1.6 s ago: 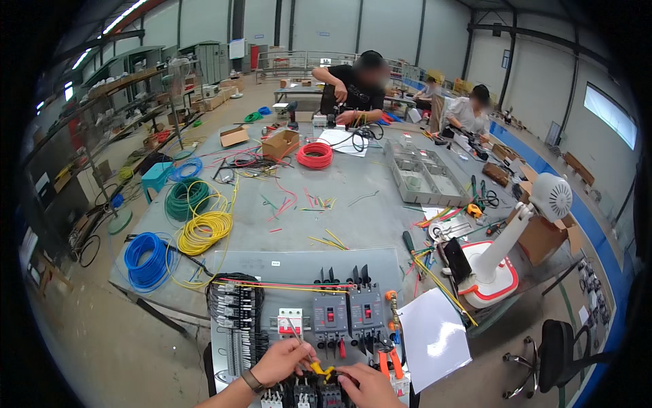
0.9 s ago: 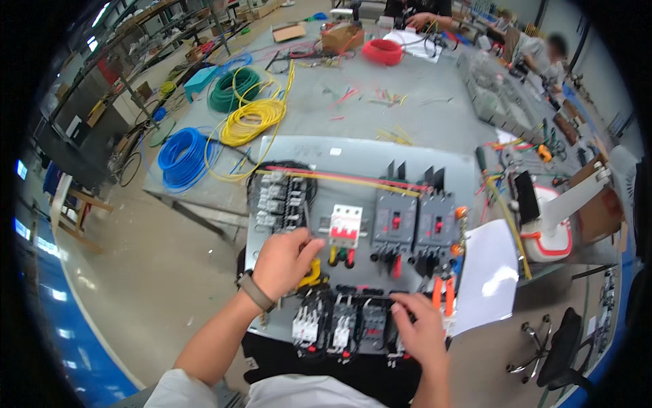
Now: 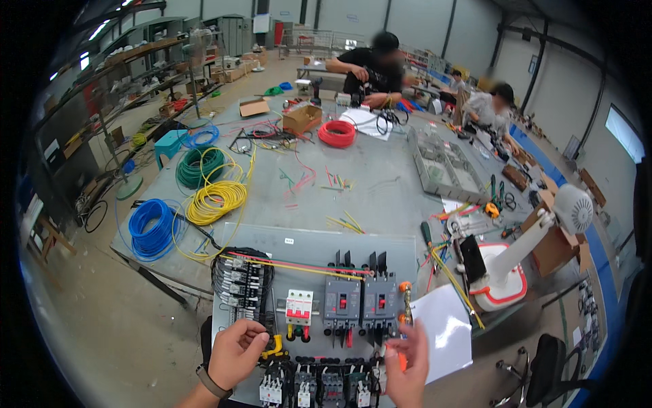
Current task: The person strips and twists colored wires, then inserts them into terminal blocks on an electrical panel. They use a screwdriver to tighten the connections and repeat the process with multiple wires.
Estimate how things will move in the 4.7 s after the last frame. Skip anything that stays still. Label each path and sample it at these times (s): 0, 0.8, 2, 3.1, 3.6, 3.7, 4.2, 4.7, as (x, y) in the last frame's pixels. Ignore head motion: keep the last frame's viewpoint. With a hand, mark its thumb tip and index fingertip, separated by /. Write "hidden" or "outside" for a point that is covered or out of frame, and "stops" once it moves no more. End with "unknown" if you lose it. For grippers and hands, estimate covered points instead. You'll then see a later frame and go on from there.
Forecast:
pair of L-bent yellow wires: (454, 285) (454, 285) (454, 285) (462, 250) (458, 253) (458, 249) (313, 394) (204, 366)
left hand: (265, 337)/(263, 334) (297, 378)/(297, 373) (312, 381)/(307, 381) (310, 378)/(308, 379) (311, 379)/(307, 378) (313, 378)/(308, 378) (276, 349)/(301, 347) (116, 358)/(124, 358)
right hand: (391, 350)/(414, 322) outside (458, 275)/(463, 267) (462, 251)/(460, 253) (460, 249)/(461, 251) (463, 248)/(464, 250) (354, 388)/(342, 380) (375, 298)/(376, 286)

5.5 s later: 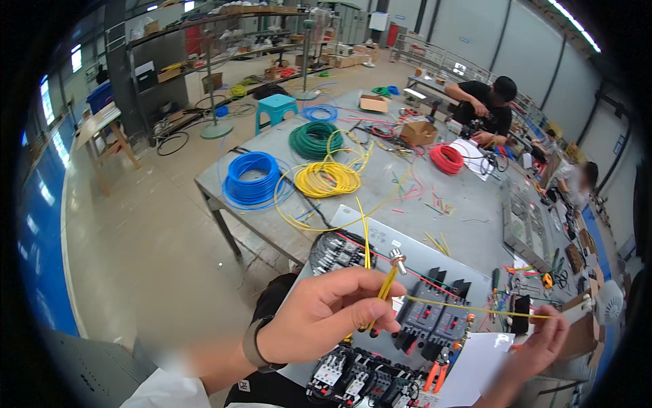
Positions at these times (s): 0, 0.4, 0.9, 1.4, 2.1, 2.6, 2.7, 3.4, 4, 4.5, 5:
pair of L-bent yellow wires: (367, 267) (442, 316) (406, 328) (402, 332) (421, 340) (403, 346) (396, 347) (398, 354) (391, 353) (392, 353) (356, 316)
yellow wire with ring terminal: (479, 310) (539, 395) (430, 356) (412, 348) (384, 337) (381, 348) (382, 353) (376, 356) (369, 357) (365, 356) (391, 371)
left hand: (380, 309)/(396, 291) (372, 277)/(401, 279) (376, 288)/(391, 294) (370, 295)/(392, 297) (374, 323)/(385, 318) (370, 316)/(380, 317) (369, 314)/(379, 314) (370, 322)/(386, 316) (368, 314)/(381, 312) (367, 313)/(380, 312) (327, 275)/(340, 274)
right hand: (552, 317)/(548, 314) (587, 359)/(586, 346) (422, 356)/(433, 344) (408, 348)/(413, 333) (385, 336)/(391, 331) (383, 350)/(386, 344) (384, 357)/(386, 353) (373, 363)/(374, 365) (369, 361)/(370, 363) (364, 360)/(365, 361) (387, 376)/(390, 375)

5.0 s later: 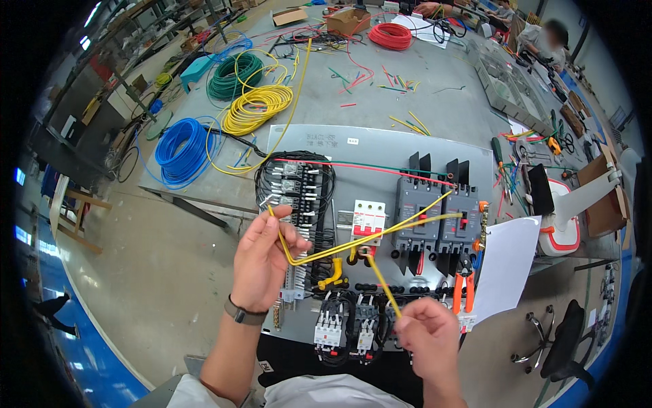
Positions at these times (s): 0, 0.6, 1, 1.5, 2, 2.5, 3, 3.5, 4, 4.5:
pair of L-bent yellow wires: (341, 248) (342, 275) (362, 284) stops
yellow wire with ring terminal: (398, 313) (432, 304) (419, 313) (408, 334) (403, 344) (401, 338) (380, 347) (238, 322) (258, 266) (387, 250)
red wire with ring terminal: (372, 168) (372, 168) (372, 168) (372, 168) (372, 168) (372, 168) (372, 168) (370, 169) (418, 168) hidden
left hand: (271, 219)/(289, 210) (292, 247)/(277, 222) (388, 320)/(401, 301) (386, 346)/(430, 319) (388, 339)/(421, 320) (389, 343)/(389, 346) (345, 353)/(355, 357) (184, 361)/(198, 357) (252, 286)/(270, 261) (375, 298)/(397, 253)
right hand: (397, 320)/(399, 318) (432, 312)/(435, 314) (419, 319)/(424, 318) (416, 330)/(421, 325) (408, 326)/(404, 320) (408, 340)/(410, 331) (422, 329)/(424, 319) (458, 191)/(460, 180) (538, 184)/(531, 177) (615, 302)/(620, 267)

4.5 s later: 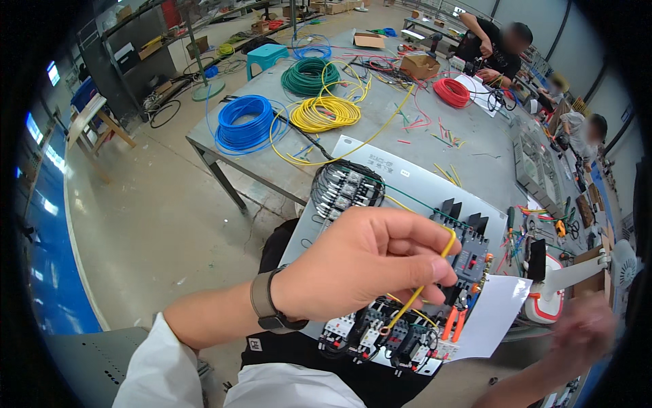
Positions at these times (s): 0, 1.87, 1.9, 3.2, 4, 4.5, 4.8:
yellow wire with ring terminal: (450, 240) (470, 338) (471, 339) (467, 334) (462, 335) (463, 331) (468, 314)
red wire with ring terminal: hidden (478, 338) (478, 340) (479, 330) (489, 332) (480, 328) (476, 315)
left hand: (441, 264)/(450, 247) (464, 348)/(467, 349) (463, 348)/(466, 349) (457, 346)/(457, 347) (446, 347)/(452, 349) (446, 347)/(452, 347) (449, 333)/(453, 333)
right hand: (581, 322)/(586, 297) (494, 344)/(500, 330) (495, 343)/(503, 329) (485, 335)/(494, 322) (486, 341)/(489, 324) (479, 331)/(488, 322) (462, 321)/(475, 313)

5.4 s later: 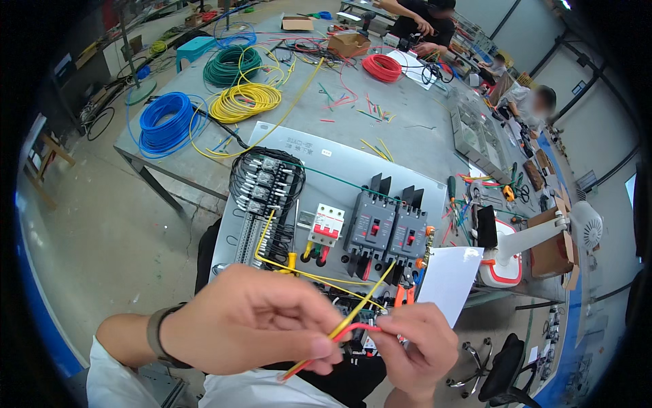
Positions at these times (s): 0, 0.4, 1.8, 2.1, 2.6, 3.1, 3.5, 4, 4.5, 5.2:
yellow wire with ring terminal: (345, 323) (209, 300) (224, 270) (252, 280) (303, 276) (411, 280) (439, 301) (431, 304) (433, 313) (417, 324)
red wire with ring terminal: (367, 327) (458, 156) (378, 179) stops
green wire with ring terminal: (334, 178) (334, 178) (508, 196) (566, 302) (479, 321) (476, 319) (466, 319) (463, 310) (445, 323) (446, 317)
left hand: (327, 348)/(340, 338) (189, 349)/(200, 339) (211, 307)/(226, 289) (235, 319)/(255, 293) (287, 322)/(308, 265) (378, 312)/(394, 300) (409, 333)/(424, 322) (396, 338)/(409, 330) (402, 343)/(414, 339) (402, 344)/(407, 342)
right hand: (366, 330)/(378, 320) (467, 192)/(466, 187) (538, 196)/(528, 195) (612, 305)/(609, 288) (473, 327)/(476, 315) (450, 349)/(446, 333) (431, 343)/(424, 330) (453, 330)/(453, 313) (430, 341)/(433, 325) (429, 340)/(424, 326)

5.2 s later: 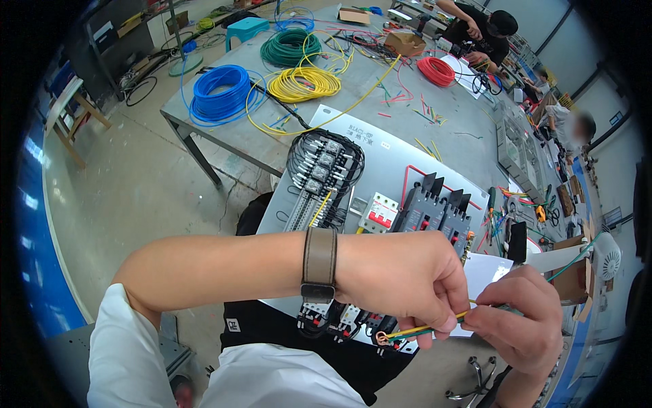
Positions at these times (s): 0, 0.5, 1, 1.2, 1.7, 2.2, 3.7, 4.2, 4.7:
pair of L-bent yellow wires: (319, 211) (319, 211) (319, 211) (319, 211) (319, 211) (319, 211) (319, 211) (345, 255) (388, 262)
yellow wire with ring terminal: (467, 312) (456, 313) (467, 310) (466, 309) (463, 314) (463, 314) (261, 255) (256, 250) (267, 269)
green wire with ring terminal: (484, 313) (465, 314) (466, 313) (463, 313) (460, 315) (450, 320) (433, 176) stops
left hand: (453, 329)/(453, 330) (443, 327)/(446, 326) (435, 328)/(444, 327) (437, 325)/(447, 323) (434, 331)/(446, 327) (437, 346)/(446, 341) (196, 293)/(225, 274) (219, 266)/(233, 284) (173, 214)/(178, 267)
right hand: (472, 331)/(473, 314) (460, 326)/(468, 309) (478, 309)/(488, 304) (480, 307)/(486, 304) (472, 310)/(483, 306) (456, 314)/(474, 312) (462, 184)/(462, 175) (355, 273)/(357, 262) (411, 289)/(413, 279)

